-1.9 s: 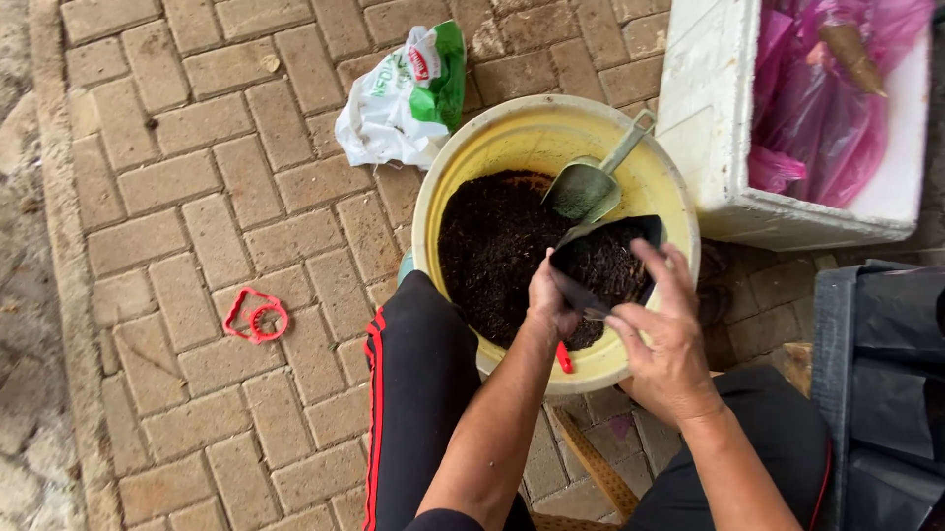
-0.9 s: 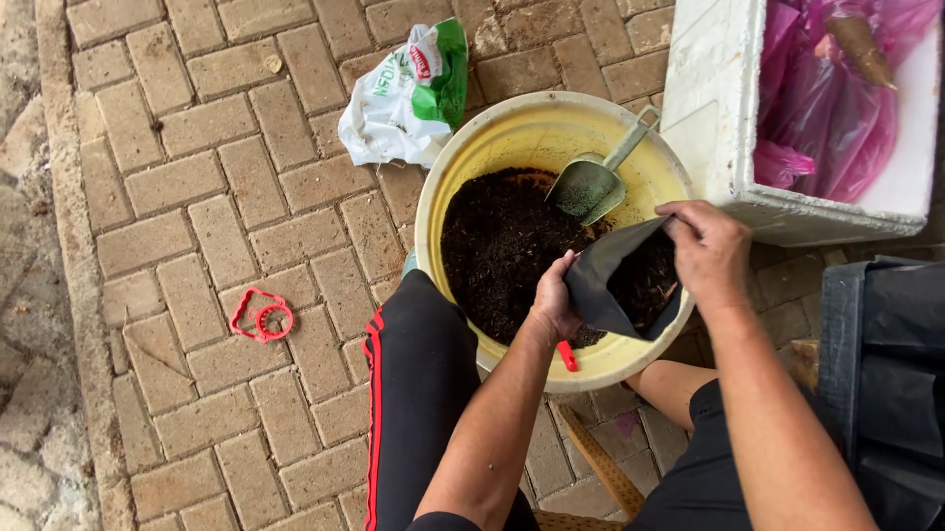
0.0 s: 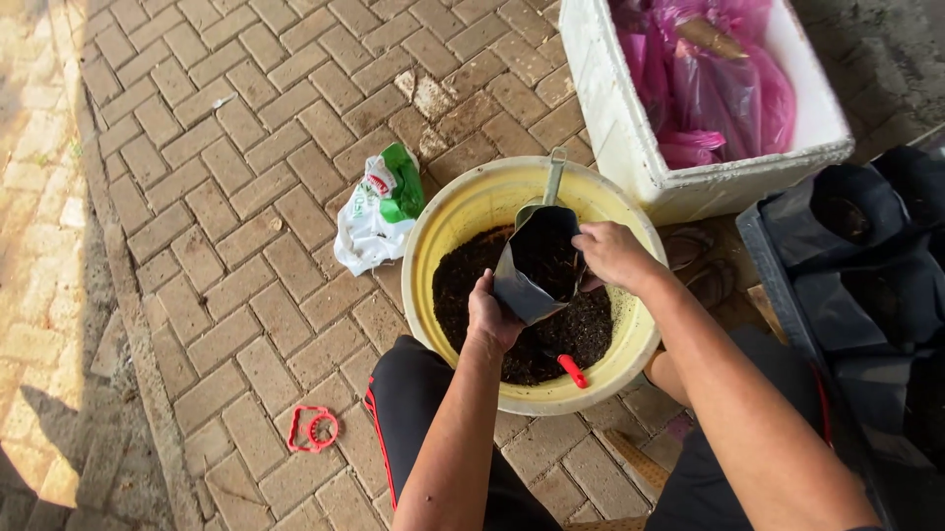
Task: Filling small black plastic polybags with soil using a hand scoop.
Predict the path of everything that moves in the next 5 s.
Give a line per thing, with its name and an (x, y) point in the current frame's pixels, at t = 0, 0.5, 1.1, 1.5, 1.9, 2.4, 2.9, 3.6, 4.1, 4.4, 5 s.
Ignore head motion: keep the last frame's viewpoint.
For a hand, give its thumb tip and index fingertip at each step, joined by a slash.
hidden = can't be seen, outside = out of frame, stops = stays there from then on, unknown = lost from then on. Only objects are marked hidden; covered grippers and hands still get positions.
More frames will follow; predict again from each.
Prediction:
black polybag full of soil: (539, 265) (578, 256) (810, 339) outside outside outside outside (916, 508) (902, 498) (877, 490) (890, 491)
left hand: (487, 270)/(521, 267) (475, 242)/(476, 246) (720, 274)/(704, 260) (857, 471)/(848, 468) (853, 484)/(849, 460) (862, 471)/(853, 468) (843, 454)/(844, 452) (839, 426)/(838, 419) (840, 503)/(826, 494) (770, 484)/(769, 462) (788, 474)/(769, 456)
right hand: (574, 241)/(586, 246) (635, 231)/(612, 221) (818, 296)/(789, 287) outside (916, 528)/outside outside outside (885, 513)/(867, 504) (904, 517)/(892, 516) (912, 509)/(896, 498) (927, 504)/(902, 490)

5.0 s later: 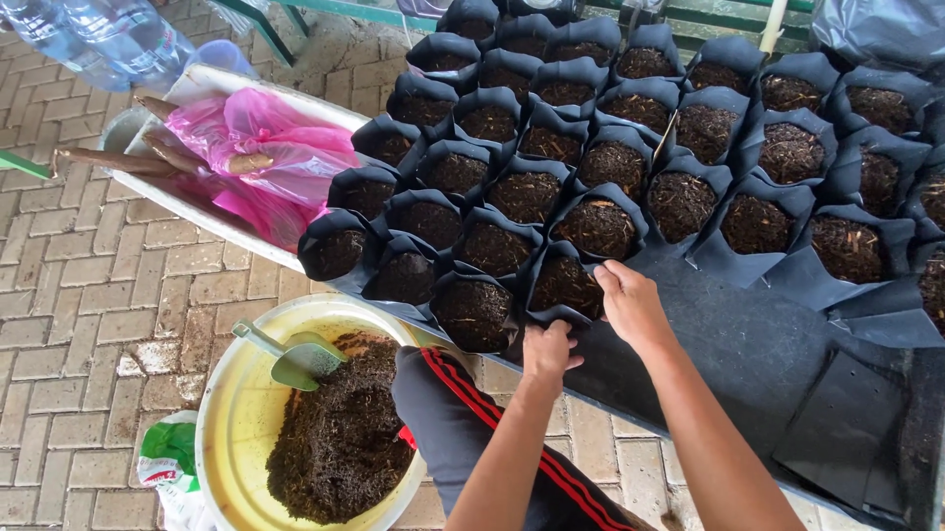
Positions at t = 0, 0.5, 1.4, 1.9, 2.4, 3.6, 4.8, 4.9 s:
glossy black plastic polybag: (848, 428) (848, 428) (848, 428) (848, 428) (848, 428) (910, 440) outside outside
left hand: (562, 325)/(557, 320) (569, 323)/(531, 310) (575, 311)/(537, 301) (573, 313)/(531, 298) (539, 315)/(525, 305) (268, 471)/(278, 459) (732, 378)/(736, 387) (726, 373)/(730, 381)
right hand: (601, 266)/(598, 267) (617, 224)/(617, 238) (566, 228)/(571, 232) (654, 231)/(647, 240) (762, 369)/(789, 338) outside/(944, 362) (846, 410)/(883, 391) (813, 406)/(885, 372)

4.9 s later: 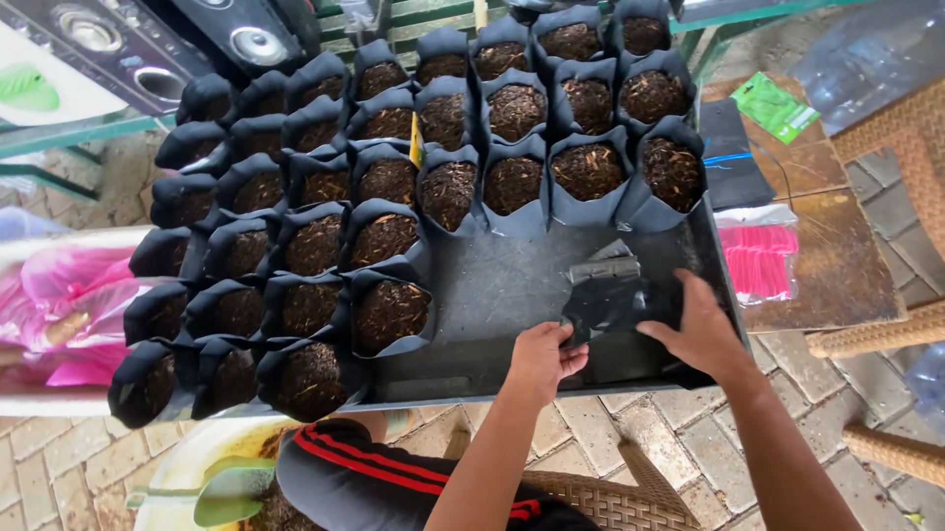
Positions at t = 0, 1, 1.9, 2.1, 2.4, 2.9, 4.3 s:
glossy black plastic polybag: (613, 302) (485, 329) outside outside outside outside outside
left hand: (569, 327)/(575, 331) (494, 336)/(482, 343) (234, 516)/outside (255, 511)/(273, 528) (248, 514)/(262, 528) (251, 510)/(270, 515) (251, 526)/(247, 513)
right hand: (643, 323)/(678, 272) (540, 303)/(536, 294) outside/(249, 527) outside/(292, 521) (268, 524)/(286, 518) (266, 527)/(271, 518) (273, 476)/(289, 465)

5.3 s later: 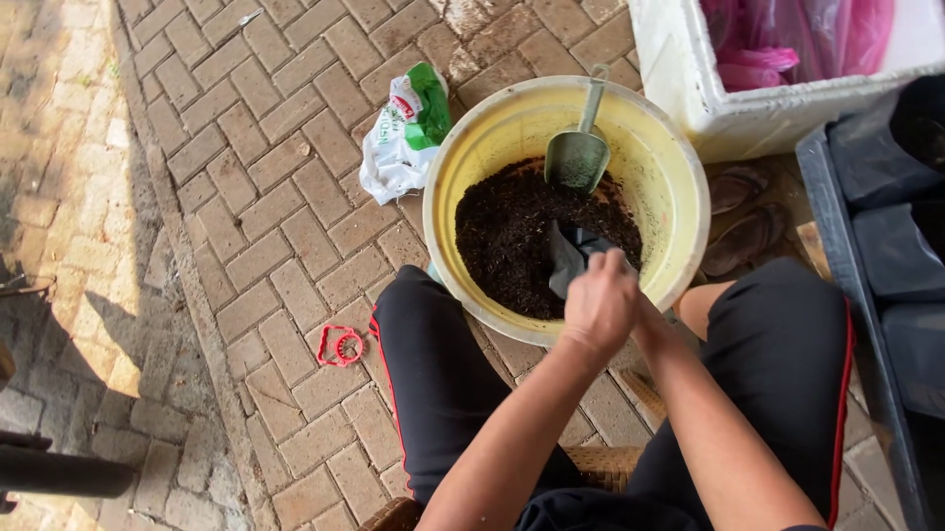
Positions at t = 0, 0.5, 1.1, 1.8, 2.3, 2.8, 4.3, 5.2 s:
glossy black plastic polybag: (576, 257) (582, 273) (630, 315) (591, 281) (581, 262) (502, 184) (485, 175) (488, 181)
left hand: (615, 288)/(613, 282) (614, 295)/(610, 279) (622, 285)/(616, 259) (530, 236)/(547, 240) (532, 238)/(552, 236) (449, 200)/(462, 189) (414, 193)/(436, 188) (418, 201)/(439, 197)
right hand: (591, 284)/(589, 286) (588, 301)/(588, 292) (590, 314)/(588, 297) (594, 280)/(585, 274) (578, 253)/(568, 245) (591, 321)/(606, 322) (496, 265)/(506, 248) (513, 297)/(516, 291)

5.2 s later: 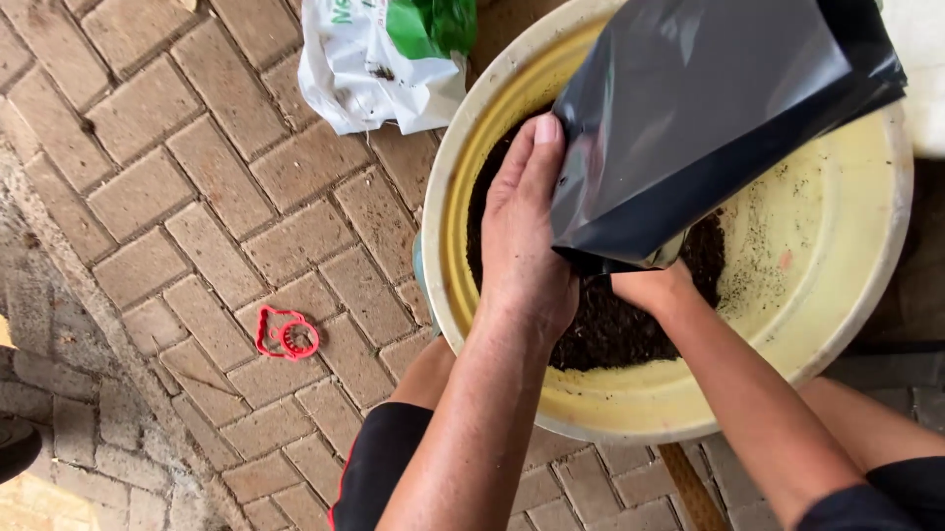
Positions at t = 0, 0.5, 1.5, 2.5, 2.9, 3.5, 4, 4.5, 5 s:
glossy black plastic polybag: (712, 118) (698, 127) (706, 130) (660, 207) (607, 220) (658, 254) (703, 253) (714, 210) (677, 193)
red-handled garden trowel: hidden hidden hidden (651, 332) (720, 366) outside (916, 371) (870, 317) outside
left hand: (541, 131)/(575, 120) (538, 138)/(571, 125) (546, 136)/(570, 120) (541, 139)/(569, 133) (522, 148)/(551, 149) (587, 161)/(621, 162) (620, 150)/(665, 144) (594, 157)/(649, 140) (566, 132)/(645, 149)
right hand: (597, 248)/(596, 234) (639, 285)/(639, 298) (678, 283)/(680, 294) (602, 281)/(607, 280) (695, 327)/(676, 311) outside/(859, 313) (852, 292)/(827, 343) (805, 226)/(798, 276) outside

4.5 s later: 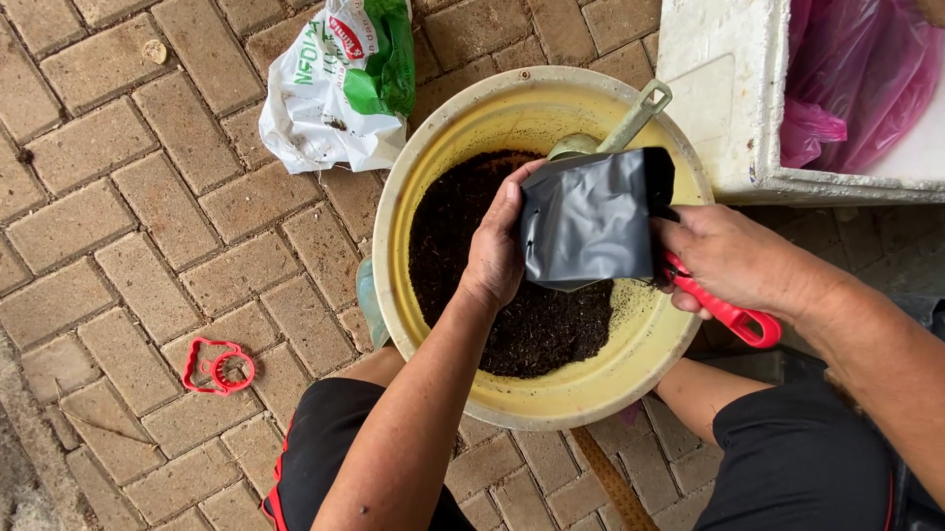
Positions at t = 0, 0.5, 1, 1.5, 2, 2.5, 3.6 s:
glossy black plastic polybag: (594, 217) (570, 207) (548, 178) (539, 177) (532, 201) (532, 243) (577, 252)
red-handled garden trowel: (676, 274) (766, 254) (673, 287) (611, 309) (566, 324) (721, 368) (682, 296)
left hand: (508, 177)/(547, 167) (487, 159)/(547, 174) (434, 123)/(481, 134) (414, 128)/(468, 140) (446, 137)/(490, 152) (459, 179)/(498, 186) (499, 203)/(554, 214)
right hand: (646, 225)/(647, 260) (794, 302)/(798, 317) (592, 256)/(594, 263) (549, 271)/(548, 290) (560, 304)/(555, 313) (715, 336)/(702, 348) (667, 252)/(668, 289)

